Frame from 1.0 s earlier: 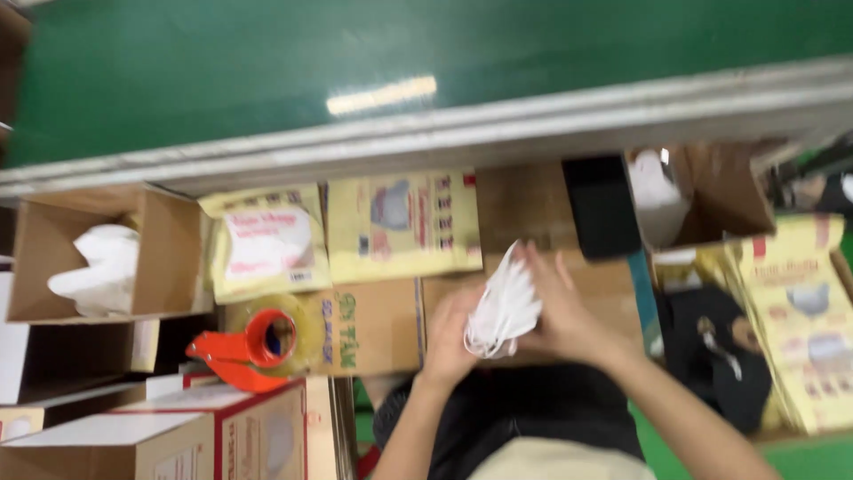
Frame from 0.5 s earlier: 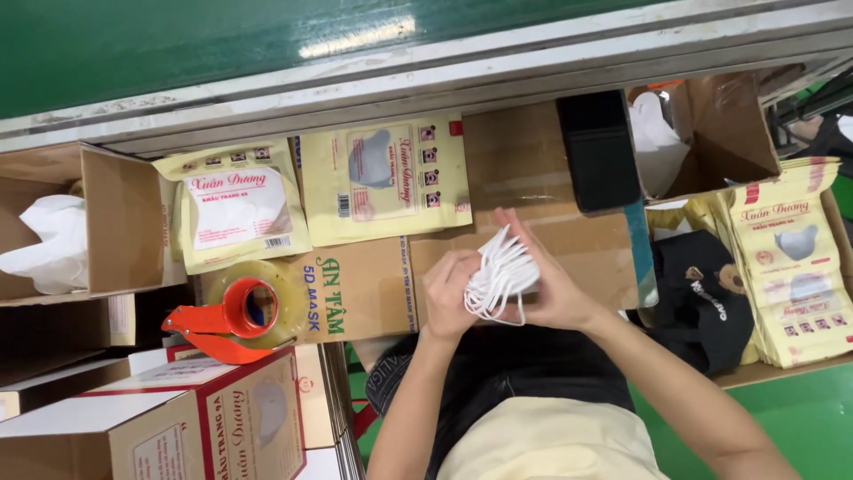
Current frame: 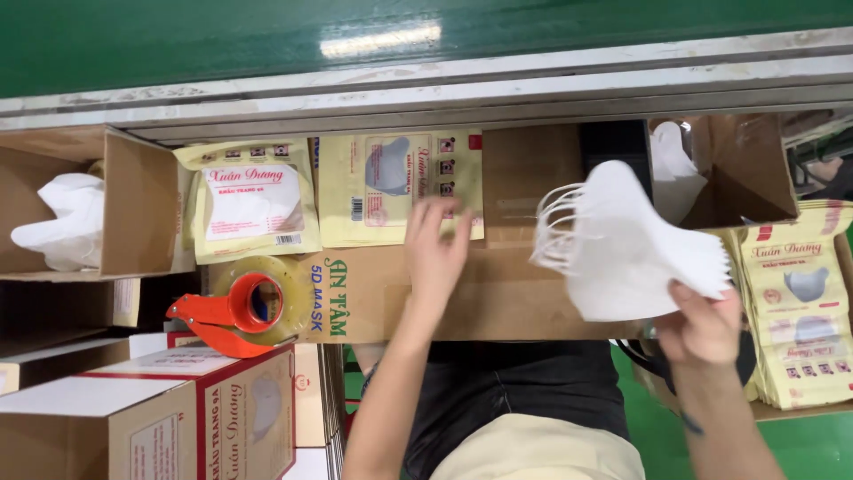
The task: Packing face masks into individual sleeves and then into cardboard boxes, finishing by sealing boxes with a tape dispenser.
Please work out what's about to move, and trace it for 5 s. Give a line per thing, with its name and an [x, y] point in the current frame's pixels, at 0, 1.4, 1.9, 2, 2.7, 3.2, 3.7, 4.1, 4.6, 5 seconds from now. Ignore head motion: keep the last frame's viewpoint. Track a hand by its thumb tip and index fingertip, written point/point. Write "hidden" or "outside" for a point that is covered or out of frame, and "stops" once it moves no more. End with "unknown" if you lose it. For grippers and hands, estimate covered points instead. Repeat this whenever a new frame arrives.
stack of white face masks: [637, 251] [534, 312] [530, 309] [502, 287] hidden hidden hidden hidden hidden hidden
yellow mask sleeve: [400, 187] [411, 216] [434, 238] [499, 277] [507, 319] [498, 285] [266, 207] [262, 205] [265, 214] [104, 386]
bunch of filled yellow mask sleeves: [251, 200] [251, 200] [251, 200] [251, 200] [251, 200] [251, 200] hidden hidden hidden outside
left hand: [472, 220]/[462, 206] [474, 297]/[481, 273] [497, 317]/[504, 286] [555, 359]/[563, 324] [497, 311]/[500, 296] [475, 320]/[447, 260] [264, 215]/[211, 191] [258, 214]/[213, 199] [256, 220]/[227, 207] [73, 441]/outside
right hand: [660, 285]/[660, 255] [559, 305]/[554, 273] [546, 304]/[537, 287] [545, 299]/[536, 282] [530, 307]/[519, 291] [581, 273]/[573, 261] [536, 296]/[544, 237] [529, 293]/[534, 248] [526, 295]/[529, 259] [535, 290]/[538, 254]

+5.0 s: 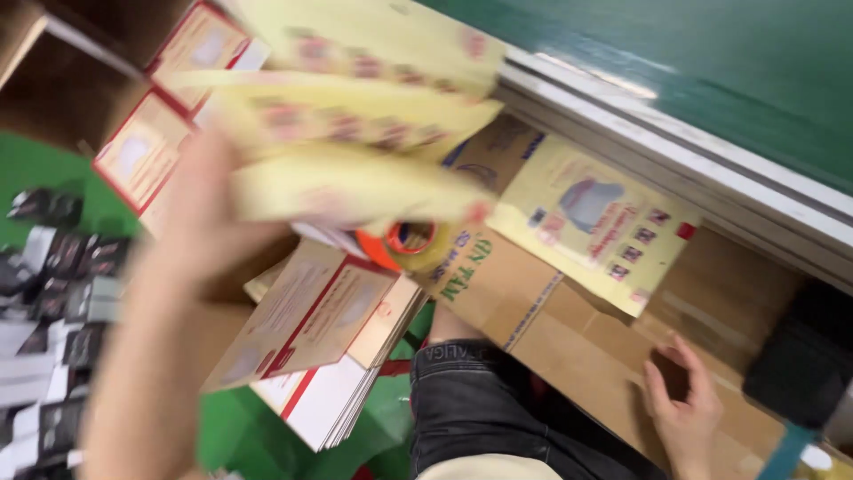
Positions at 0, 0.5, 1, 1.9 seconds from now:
yellow mask sleeve: [357, 187] [231, 288] [240, 291] [256, 295]
left hand: [312, 208]/[282, 128] [227, 267]/[245, 279] [266, 249]/[250, 239] [580, 329]/[577, 324]
right hand: [649, 366]/[677, 338] [642, 362]/[666, 343] [658, 324]/[673, 311] [668, 315]/[681, 307]

